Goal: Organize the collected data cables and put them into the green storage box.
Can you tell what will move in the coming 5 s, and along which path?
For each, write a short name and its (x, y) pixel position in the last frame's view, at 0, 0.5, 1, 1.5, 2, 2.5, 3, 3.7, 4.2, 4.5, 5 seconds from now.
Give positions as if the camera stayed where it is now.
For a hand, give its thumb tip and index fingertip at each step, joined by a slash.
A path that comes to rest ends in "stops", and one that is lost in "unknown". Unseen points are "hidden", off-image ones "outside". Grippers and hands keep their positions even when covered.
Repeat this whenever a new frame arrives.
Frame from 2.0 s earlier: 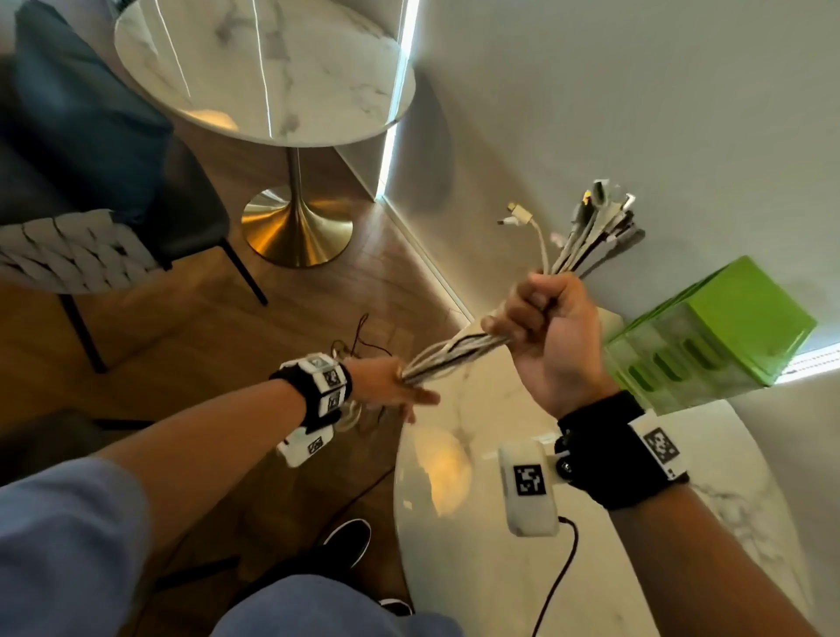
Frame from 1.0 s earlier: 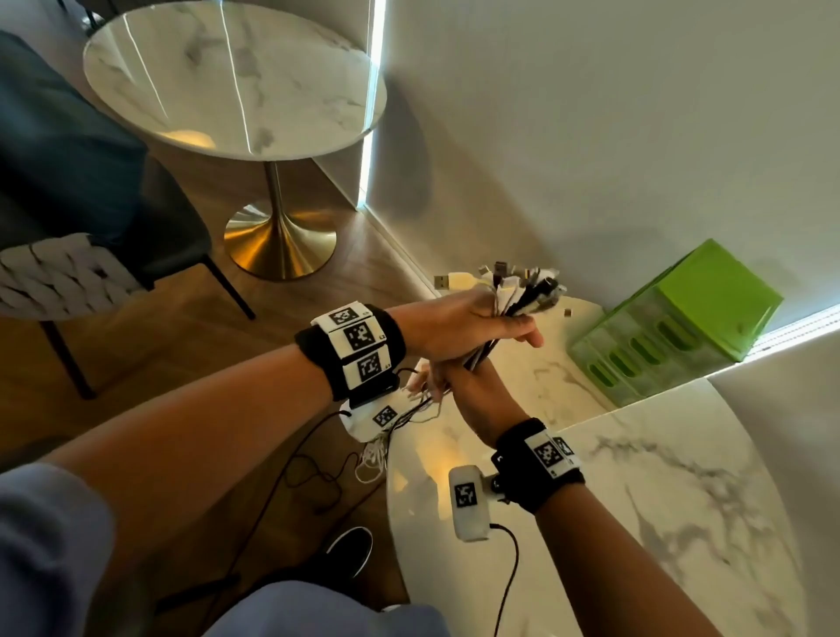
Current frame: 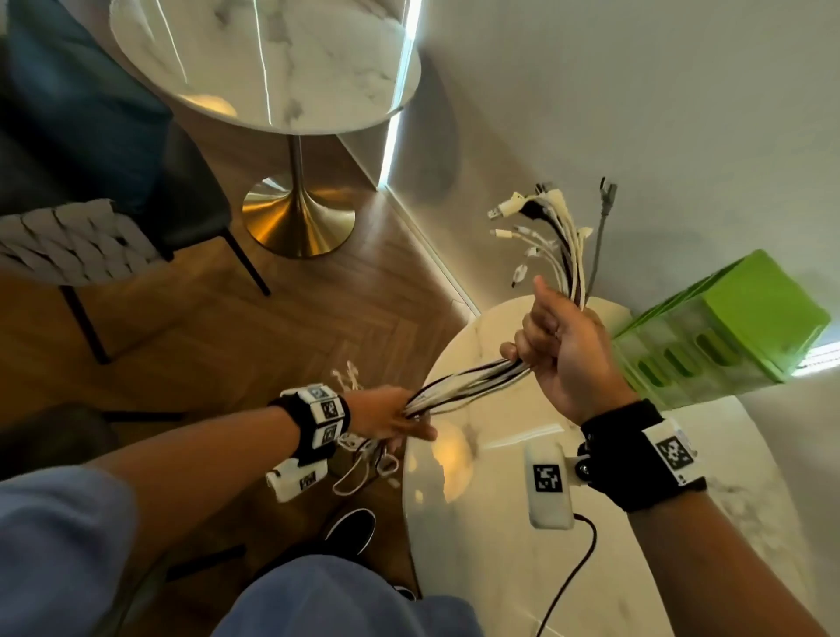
bundle of black and white data cables: (499, 374) (570, 441) (653, 493) (725, 549) (727, 563) (705, 568) (686, 542) (672, 518) (716, 477) (673, 459) (670, 460)
left hand: (438, 438)/(425, 433) (613, 346)/(615, 373) (804, 496)/(794, 498) outside (786, 581)/(742, 543) (661, 557)/(618, 531) (662, 515)/(679, 497) (668, 496)/(652, 487) (649, 442)/(634, 454) (680, 418)/(699, 439) (681, 429)/(701, 452)
right hand: (537, 281)/(558, 331) (584, 365)/(582, 396) (648, 481)/(645, 456) (727, 509)/(737, 529) (798, 518)/(811, 539) (784, 496)/(741, 496) (754, 498)/(733, 519) (686, 499)/(627, 499) (721, 474)/(713, 489) (649, 460)/(644, 460) (629, 458)/(621, 454)

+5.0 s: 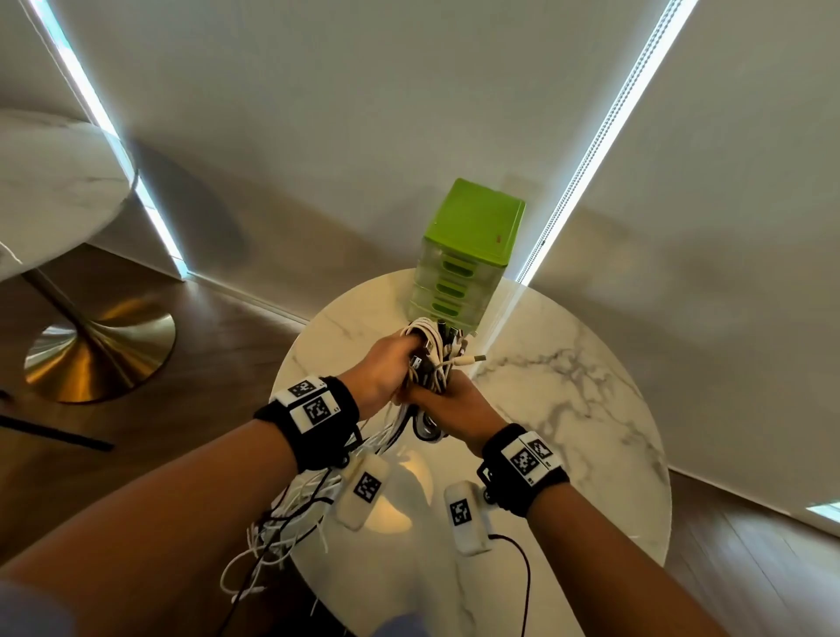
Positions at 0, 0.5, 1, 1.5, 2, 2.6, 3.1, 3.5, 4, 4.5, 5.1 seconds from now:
bundle of black and white data cables: (428, 374) (442, 372) (454, 368) (476, 333) (471, 393) (446, 382) (479, 363) (527, 354) (498, 386) (486, 379) (471, 371)
left hand: (422, 346)/(435, 355) (442, 329)/(450, 326) (456, 350)/(447, 336) (451, 409)/(428, 424) (396, 448)/(393, 425) (376, 388)/(388, 341) (396, 365)/(376, 378) (368, 424)/(359, 411) (453, 387)/(448, 332) (452, 356)/(449, 349) (463, 351)/(458, 331)
right hand: (405, 392)/(400, 392) (410, 388)/(408, 385) (432, 362)/(419, 370) (451, 310)/(441, 326) (441, 373)/(459, 399) (436, 408)/(437, 422) (466, 377)/(468, 389) (511, 365)/(510, 375) (482, 404)/(480, 419) (450, 388)/(469, 401) (439, 393)/(438, 357)

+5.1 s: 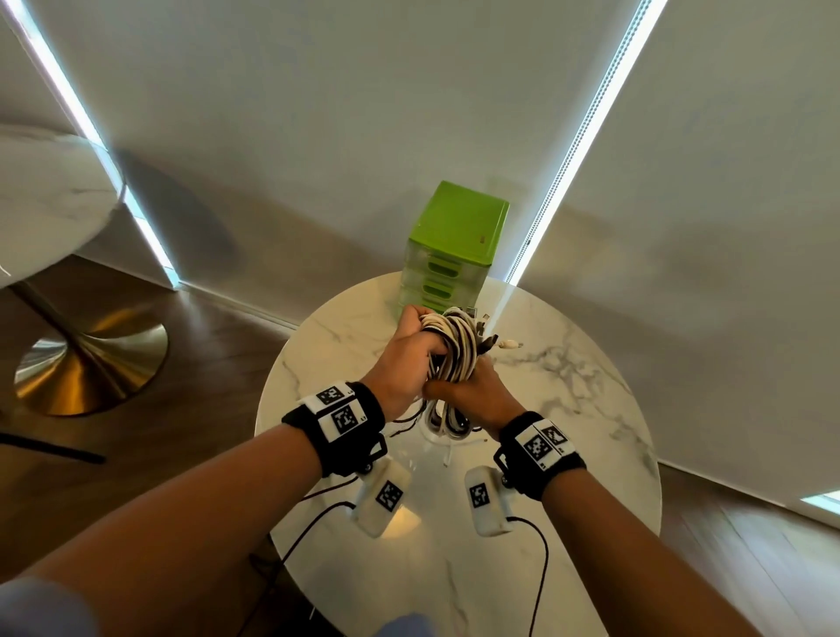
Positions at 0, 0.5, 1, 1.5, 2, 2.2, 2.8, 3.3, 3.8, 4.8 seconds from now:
bundle of black and white data cables: (453, 368) (460, 367) (456, 369) (491, 326) (459, 351) (449, 369) (446, 389) (465, 394) (452, 408) (497, 360)
left hand: (444, 348)/(439, 329) (491, 369)/(456, 291) (476, 350)/(445, 304) (417, 355)/(468, 408) (407, 333)/(410, 336) (422, 362)/(426, 353) (416, 362)/(446, 383) (426, 379)/(413, 375) (420, 359)/(444, 367) (443, 399)/(440, 442)
right hand: (422, 390)/(421, 356) (436, 377)/(432, 374) (424, 383)/(418, 354) (452, 323)/(455, 325) (424, 352)/(426, 353) (423, 372)/(414, 360) (413, 404)/(409, 388) (433, 407)/(434, 400) (425, 431)/(422, 414) (474, 334)/(463, 349)

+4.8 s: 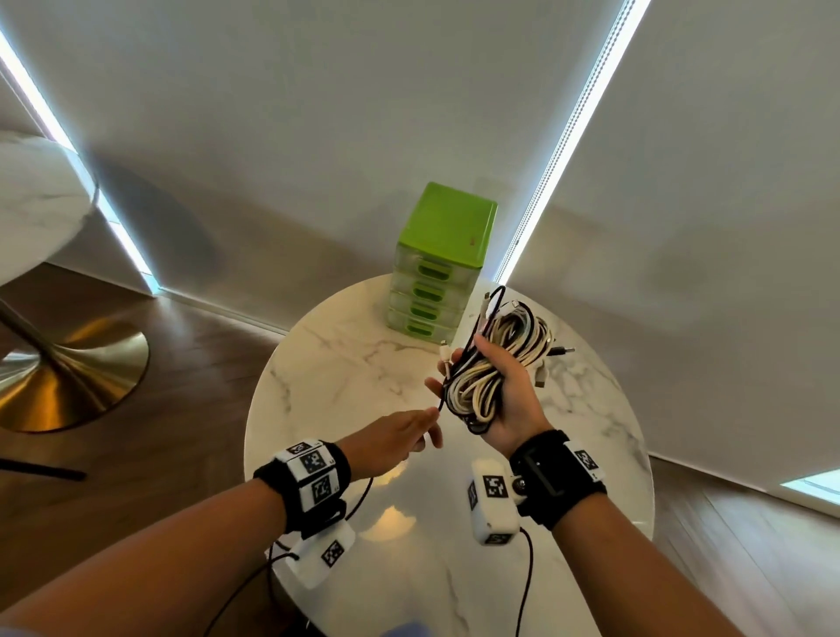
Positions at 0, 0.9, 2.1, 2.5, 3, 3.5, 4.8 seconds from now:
bundle of black and white data cables: (493, 365) (453, 400) (491, 365) (487, 393) (466, 388) (453, 393) (463, 385)
left hand: (439, 406)/(437, 450) (420, 326)/(423, 347) (439, 421)/(402, 440) (412, 389)/(378, 379) (433, 349)/(417, 339) (438, 349)/(431, 335) (423, 346)/(442, 352)
right hand: (469, 341)/(458, 356) (422, 405)/(419, 380) (458, 354)/(455, 371) (456, 398)/(454, 381) (435, 399)/(437, 361) (416, 405)/(413, 385) (434, 386)/(436, 371)

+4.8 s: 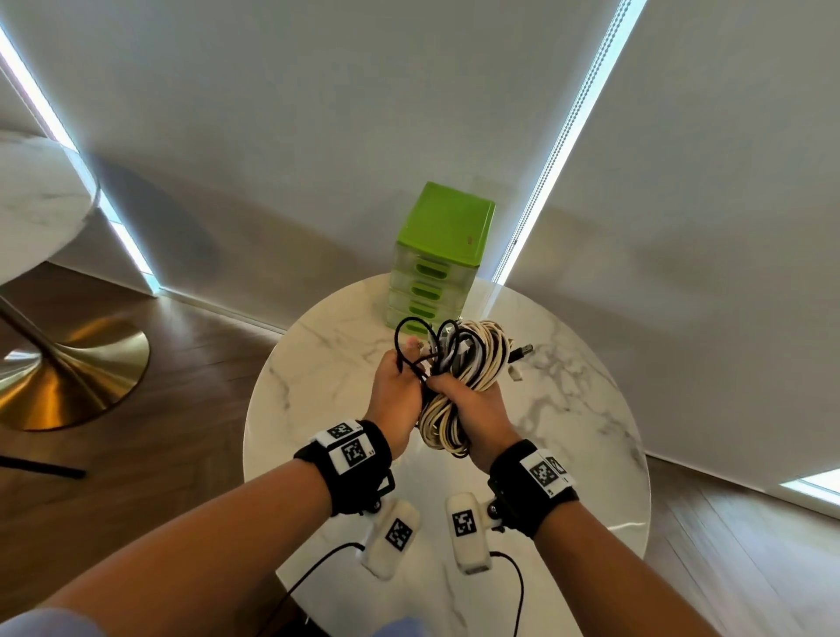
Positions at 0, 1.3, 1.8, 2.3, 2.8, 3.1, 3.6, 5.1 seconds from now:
bundle of black and white data cables: (459, 381) (466, 397) (459, 397) (458, 373) (480, 364) (474, 370) (460, 377) (400, 356)
clear drawer with green handle: (416, 326) (416, 326) (416, 326) (416, 326) (416, 326) (418, 325) (406, 356) (401, 367)
left hand: (419, 342)/(438, 349) (443, 385)/(449, 394) (440, 369)/(413, 344) (447, 345)/(443, 320) (418, 326)/(424, 334) (414, 324)/(422, 331) (402, 380)/(412, 391) (420, 333)/(389, 337)
right hand: (431, 382)/(433, 367) (436, 402)/(439, 393) (431, 407)/(431, 397) (434, 376)/(433, 372) (457, 354)/(460, 359) (451, 361)/(453, 366) (439, 368)/(445, 370) (383, 350)/(391, 361)

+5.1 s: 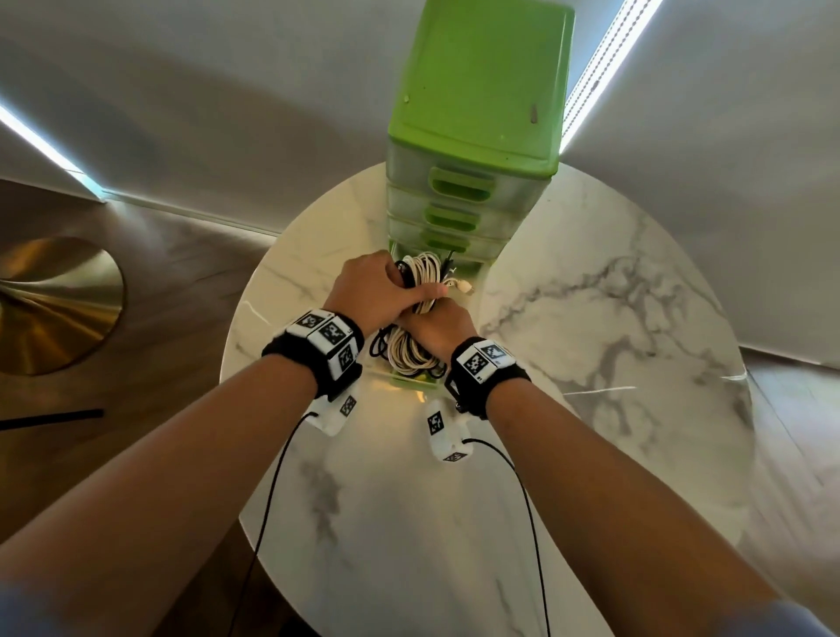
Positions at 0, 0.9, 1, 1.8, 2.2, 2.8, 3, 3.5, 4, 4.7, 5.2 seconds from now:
bundle of black and white data cables: (417, 315) (422, 318) (423, 317) (422, 309) (423, 307) (428, 297) (428, 289) (428, 278) (432, 272) (440, 261) (448, 255)
clear drawer with green handle: (413, 335) (413, 335) (413, 335) (413, 335) (413, 335) (426, 319) (428, 309) (429, 296) (433, 286) (441, 272) (444, 266)
left hand: (446, 284)/(398, 288) (434, 301)/(408, 291) (425, 301)/(403, 276) (403, 296)/(417, 266) (409, 293)/(411, 282) (415, 274)/(392, 201) (419, 251)/(394, 198) (426, 241)/(392, 190) (414, 242)/(395, 197) (415, 229)/(398, 186) (416, 243)/(396, 184)
right hand: (390, 308)/(405, 315) (414, 331)/(445, 271) (411, 331)/(438, 272) (414, 335)/(424, 294) (399, 389)/(412, 304) (403, 376)/(396, 308) (409, 361)/(399, 296) (406, 345)/(402, 273) (419, 333)/(414, 283) (444, 300)/(420, 275) (467, 278)/(518, 232)

